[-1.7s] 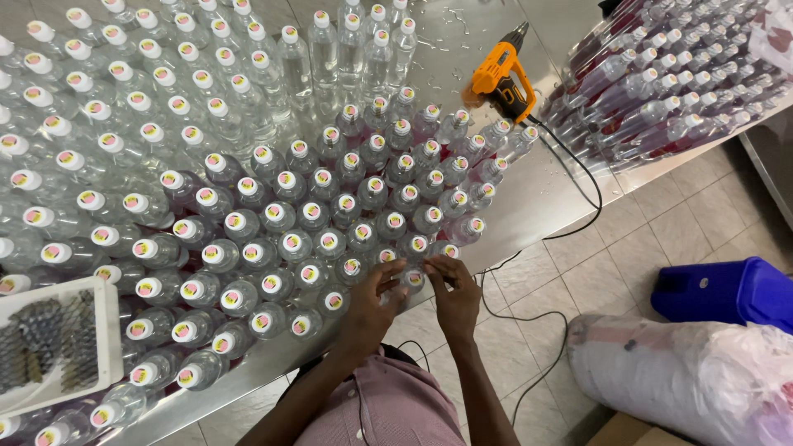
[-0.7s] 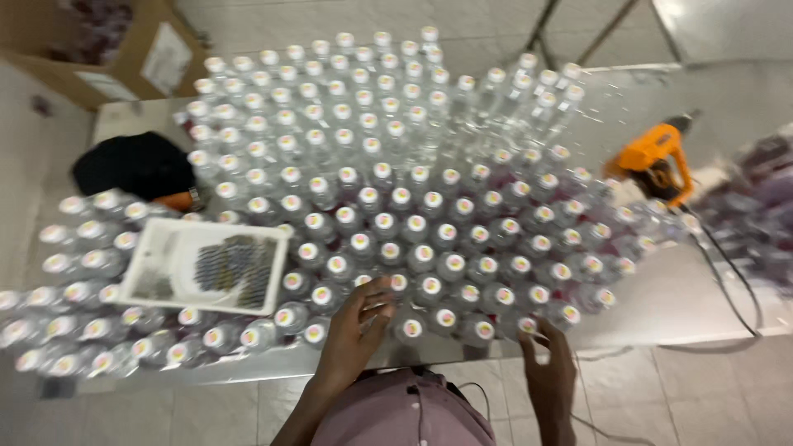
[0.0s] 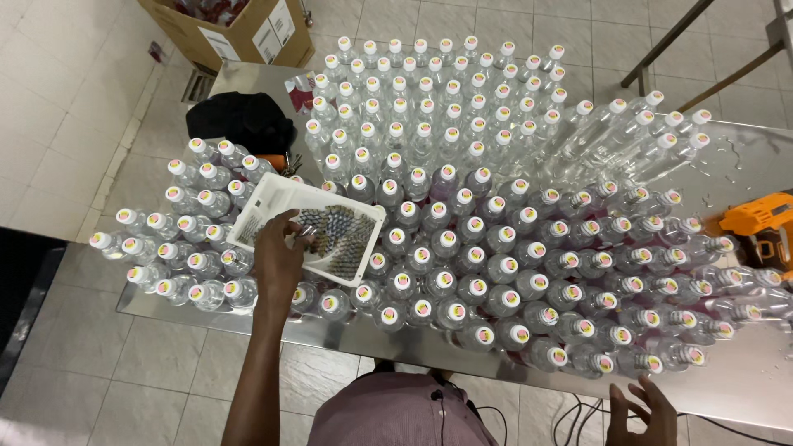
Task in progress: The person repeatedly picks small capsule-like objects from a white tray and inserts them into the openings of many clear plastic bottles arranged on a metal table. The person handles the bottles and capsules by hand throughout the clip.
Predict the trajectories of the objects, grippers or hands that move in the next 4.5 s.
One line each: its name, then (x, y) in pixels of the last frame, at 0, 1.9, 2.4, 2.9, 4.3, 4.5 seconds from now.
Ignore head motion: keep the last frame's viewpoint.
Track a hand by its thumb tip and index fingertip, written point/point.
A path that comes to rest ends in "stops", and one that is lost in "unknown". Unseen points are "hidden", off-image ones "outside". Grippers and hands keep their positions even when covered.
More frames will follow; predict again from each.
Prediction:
clear plastic cap seal: (305, 230) (312, 232) (389, 272) (457, 303) (561, 356) (566, 366)
left hand: (308, 237)/(298, 211) (314, 241)/(313, 225) (388, 275)/(390, 263) (474, 309)/(473, 296) (573, 368)/(574, 340) (569, 375)/(573, 355)

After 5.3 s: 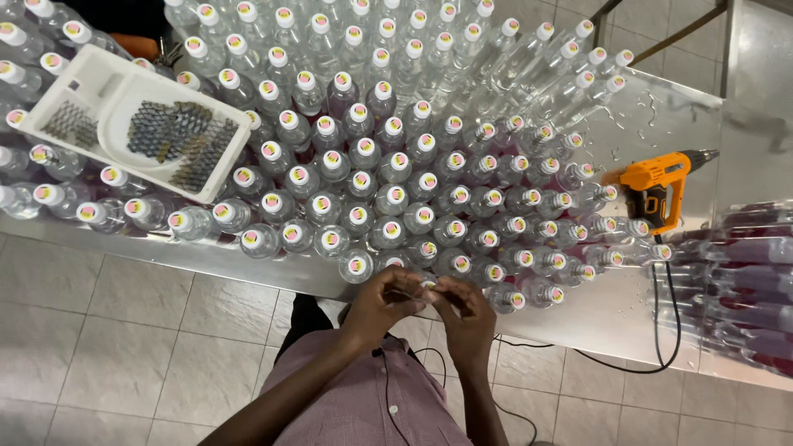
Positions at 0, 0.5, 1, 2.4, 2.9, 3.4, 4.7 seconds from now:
clear plastic cap seal: hidden hidden hidden hidden (100, 118) (82, 116) (390, 261)
left hand: (424, 302)/(420, 282) (419, 289)/(418, 259) (420, 305)/(424, 278) (147, 144)/(134, 116) (126, 128)/(116, 106) (103, 114)/(106, 107) (373, 265)/(386, 241)
right hand: (431, 293)/(440, 282) (436, 277)/(436, 270) (432, 306)/(434, 295) (424, 279)/(428, 275) (381, 278)/(383, 269) (405, 230)/(449, 179) (388, 268)/(400, 255)

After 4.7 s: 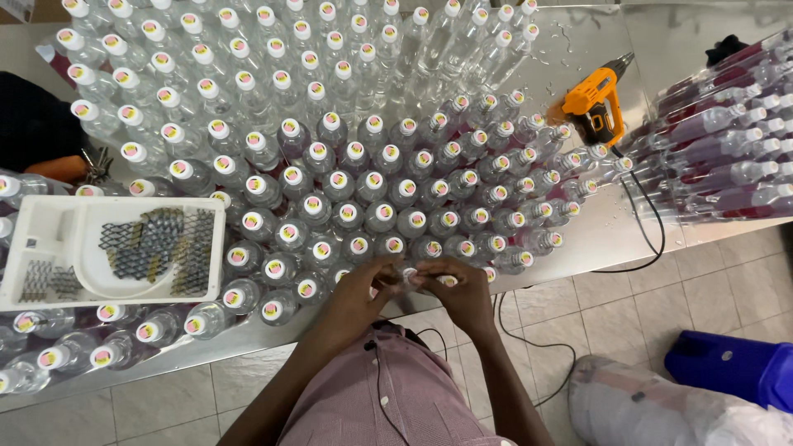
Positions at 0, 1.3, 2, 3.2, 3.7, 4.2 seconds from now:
left hand: (398, 288)/(398, 260) (406, 291)/(420, 260) (401, 284)/(417, 266) unknown
right hand: (411, 284)/(416, 268) (422, 287)/(421, 284) outside (715, 264)/(726, 246) outside (788, 215)/(790, 162)

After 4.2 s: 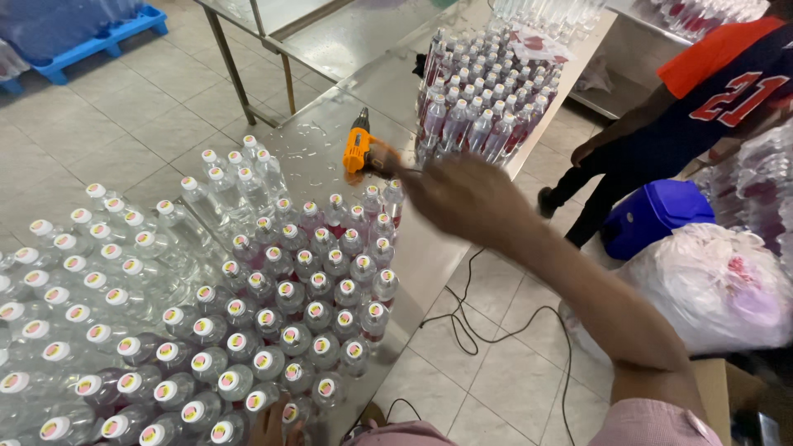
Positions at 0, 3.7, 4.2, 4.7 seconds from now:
right hand: (404, 182)/(389, 149) (418, 84)/(443, 43) (416, 79)/(438, 38) (258, 374)/(225, 352)

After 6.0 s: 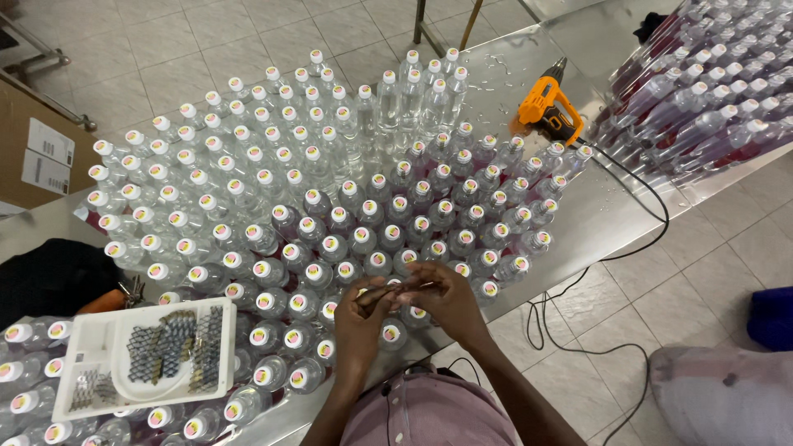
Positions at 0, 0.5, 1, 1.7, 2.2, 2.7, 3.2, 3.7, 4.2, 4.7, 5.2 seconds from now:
clear plastic cap seal: (399, 287) (404, 235) (409, 253) (406, 254) hidden hidden hidden hidden hidden hidden hidden
clear plastic cap seal: (372, 295) (376, 295) (316, 343) (214, 371) (119, 388) hidden hidden hidden (402, 308) (440, 294) (470, 270)
left hand: (390, 295)/(385, 281) (386, 298)/(382, 279) (322, 345)/(316, 329) (216, 380)/(210, 365) (134, 378)/(125, 366) (148, 350)/(136, 331) (154, 340)/(144, 327) (203, 327)/(217, 320) (393, 303)/(393, 301) (433, 288)/(436, 290) (419, 288)/(420, 281)
right hand: (403, 296)/(406, 269) (407, 241)/(401, 226) (408, 256)/(406, 243) (412, 259)/(418, 264) (408, 264)/(406, 247) (410, 268)/(402, 252) (415, 277)/(404, 256) (392, 305)/(387, 284) (399, 315)/(407, 289) (443, 298)/(449, 277) (464, 276)/(468, 260)

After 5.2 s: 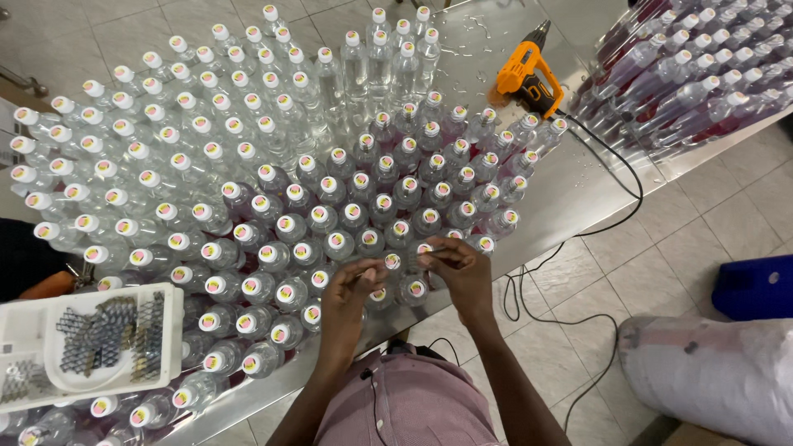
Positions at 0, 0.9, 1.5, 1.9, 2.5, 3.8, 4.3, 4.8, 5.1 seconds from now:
clear plastic cap seal: (429, 253) (344, 264) (344, 269) hidden hidden hidden hidden hidden hidden
clear plastic cap seal: hidden hidden hidden hidden hidden (284, 292) (347, 213) (340, 199) (341, 201)
left hand: (371, 274)/(375, 266) (330, 301)/(321, 277) (350, 296)/(330, 263) (240, 326)/(215, 296) (58, 342)/(43, 320) (276, 306)/(272, 271) (285, 310)/(256, 271) (235, 330)/(200, 299) (231, 331)/(198, 297)
right hand: (421, 260)/(427, 243) (348, 256)/(333, 249) (351, 277)/(349, 270) (351, 282)/(345, 269) (337, 297)/(343, 286) (278, 299)/(289, 260) (335, 218)/(341, 198) (334, 200)/(332, 190) (338, 202)/(337, 198)

